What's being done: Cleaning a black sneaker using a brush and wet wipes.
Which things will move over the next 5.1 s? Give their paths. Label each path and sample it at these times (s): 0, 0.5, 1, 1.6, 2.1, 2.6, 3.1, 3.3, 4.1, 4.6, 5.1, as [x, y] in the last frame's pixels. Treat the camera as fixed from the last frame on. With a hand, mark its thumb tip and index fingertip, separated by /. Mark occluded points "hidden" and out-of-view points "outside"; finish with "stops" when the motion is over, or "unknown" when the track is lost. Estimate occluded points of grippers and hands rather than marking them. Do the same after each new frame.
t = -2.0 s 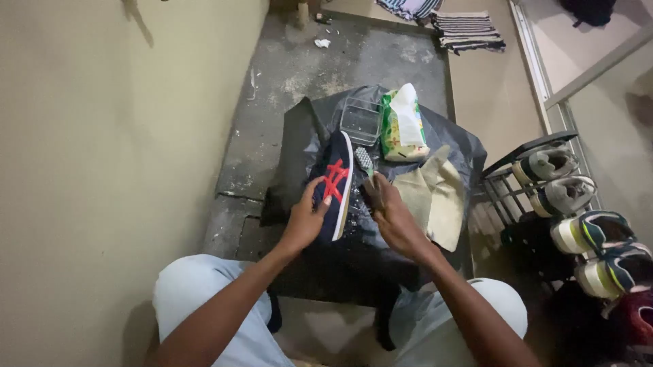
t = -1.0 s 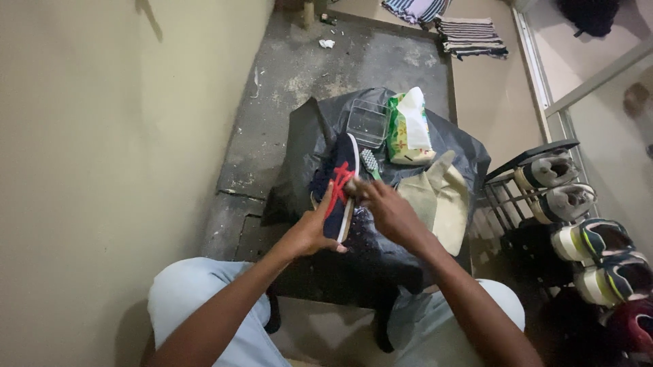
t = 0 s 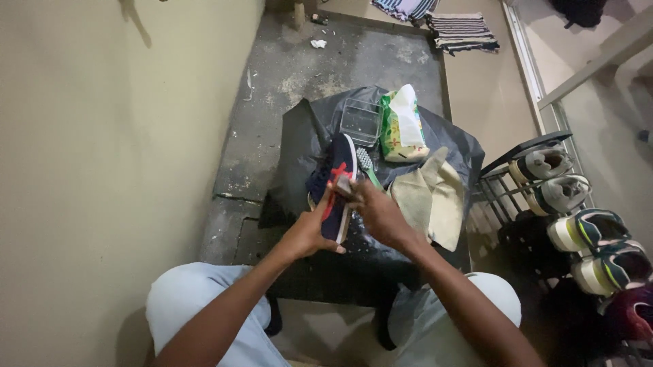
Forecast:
wooden shoe brush: [350, 191] [350, 193] [347, 222] [353, 220] [364, 182] [359, 205] [353, 222] [356, 209] [369, 180] stops
right hand: [354, 206]/[353, 193] [360, 210]/[353, 198] [358, 230]/[350, 222] [363, 233]/[355, 226] [374, 195]/[365, 180] [369, 219]/[361, 206] [363, 234]/[357, 227] [368, 220]/[358, 210] [378, 198]/[369, 178] [377, 202]/[368, 182] [375, 197]/[368, 180]

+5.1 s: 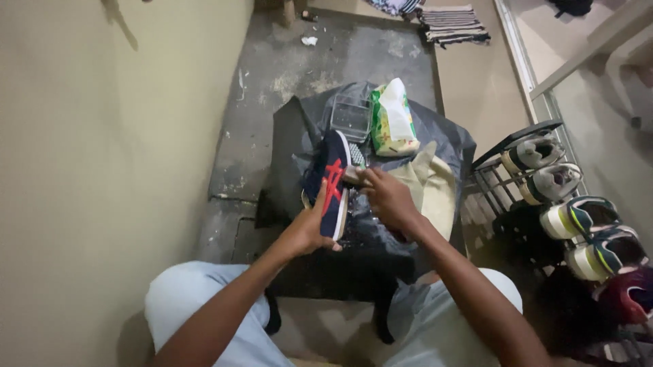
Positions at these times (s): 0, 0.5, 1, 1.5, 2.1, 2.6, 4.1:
navy sneaker with red stripes: [330, 183] [330, 183] [330, 185] [329, 184] [332, 178] [395, 180] outside
wooden shoe brush: [357, 177] [346, 124] [355, 189] [359, 198] [372, 212] stops
left hand: [342, 251]/[327, 178] [342, 251]/[325, 180] [346, 251]/[326, 181] [331, 209]/[317, 184] [310, 210]/[303, 207] [373, 197]/[363, 198] outside
right hand: [366, 191]/[358, 175] [355, 146]/[346, 124] [362, 210]/[357, 181] [353, 211]/[366, 195] [330, 204]/[346, 185] [418, 216]/[418, 200] outside

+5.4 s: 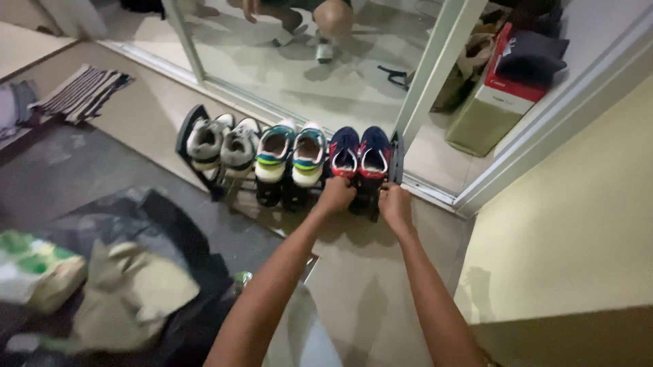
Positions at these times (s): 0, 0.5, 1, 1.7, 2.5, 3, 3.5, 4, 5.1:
black sneaker: [296, 196] [296, 196] [296, 196] [291, 192] [301, 207] [286, 231] [219, 219] [51, 311] outside
left hand: [354, 188]/[351, 189] [289, 215]/[287, 213] [290, 214]/[285, 216] [281, 196]/[278, 200] [298, 211]/[292, 217] [290, 239]/[282, 238] [209, 231]/[207, 228] [59, 334]/[45, 342] outside
right hand: [384, 189]/[383, 188] [337, 206]/[335, 203] [311, 213]/[312, 208] [299, 186]/[309, 188] [303, 209]/[313, 208] [298, 244]/[297, 246] [250, 219]/[260, 204] [119, 280]/[116, 264] outside

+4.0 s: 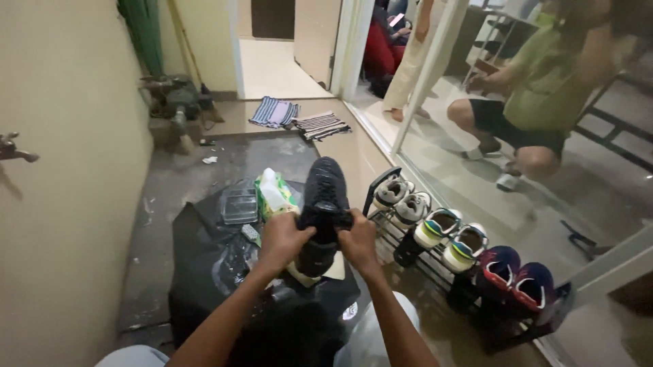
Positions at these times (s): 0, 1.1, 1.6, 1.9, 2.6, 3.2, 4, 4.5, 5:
black sneaker: [322, 214] [219, 225] [207, 241] [210, 247] [223, 256] [228, 253] [225, 250] [228, 250] [207, 252]
left hand: [314, 228]/[298, 229] [205, 247]/[204, 233] [196, 261]/[187, 248] [203, 270]/[194, 257] [216, 277]/[207, 263] [257, 289]/[243, 296] [248, 284]/[238, 287] [250, 283]/[242, 292] [229, 283]/[219, 284]
right hand: [340, 225]/[342, 217] [257, 243]/[254, 234] [256, 281]/[260, 262] [257, 283]/[261, 261] [262, 269]/[262, 260] [263, 280]/[269, 259] [266, 279]/[272, 258] [264, 278]/[271, 254] [265, 260]/[273, 260]

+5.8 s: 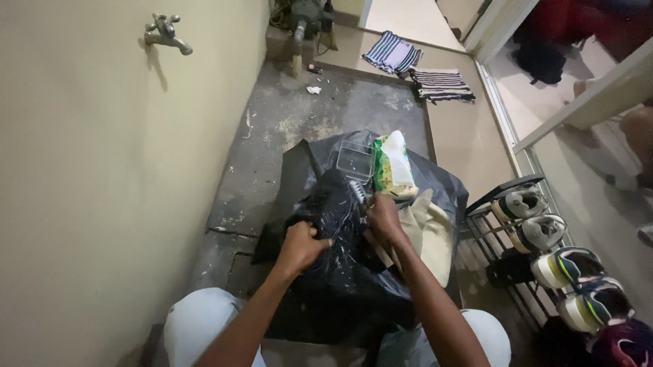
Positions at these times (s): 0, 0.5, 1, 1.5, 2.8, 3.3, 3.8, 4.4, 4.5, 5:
black sneaker: [322, 212] [318, 209] [309, 195] [303, 195] [338, 212] [340, 216] [344, 217] [342, 221] stops
green plastic brush: [361, 197] [364, 159] [363, 158] [375, 166] [339, 262] [374, 228] [375, 234] [376, 238] [405, 221] [395, 229]
left hand: [332, 241]/[315, 236] [324, 231]/[306, 233] [305, 215]/[293, 223] [291, 193]/[271, 217] [327, 195]/[308, 219] [328, 200]/[310, 222] [332, 204]/[311, 227] stops
right hand: [368, 209]/[369, 206] [375, 178]/[374, 165] [372, 177]/[376, 146] [387, 180]/[385, 168] [358, 280]/[348, 274] [391, 252]/[374, 236] [394, 260]/[379, 245] [392, 260]/[382, 247] [416, 244]/[407, 227] [407, 260]/[395, 243]

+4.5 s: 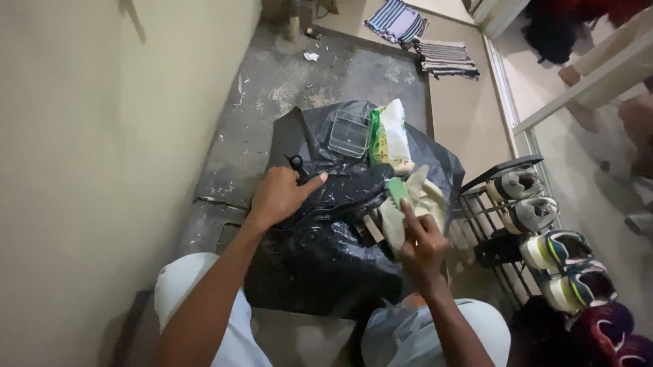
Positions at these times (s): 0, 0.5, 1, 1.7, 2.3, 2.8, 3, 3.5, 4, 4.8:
green plastic brush: [400, 196] [388, 204] [369, 223] [398, 201] [373, 215] [395, 201] [400, 201] [381, 218] [392, 207] [380, 223]
right hand: [410, 220]/[401, 203] [399, 236]/[388, 219] [386, 245]/[373, 230] [407, 229]/[399, 212] [389, 236]/[378, 221] [406, 227]/[397, 211] [408, 230]/[399, 213] [398, 239]/[387, 222] [403, 232]/[399, 220] [398, 246]/[388, 231]

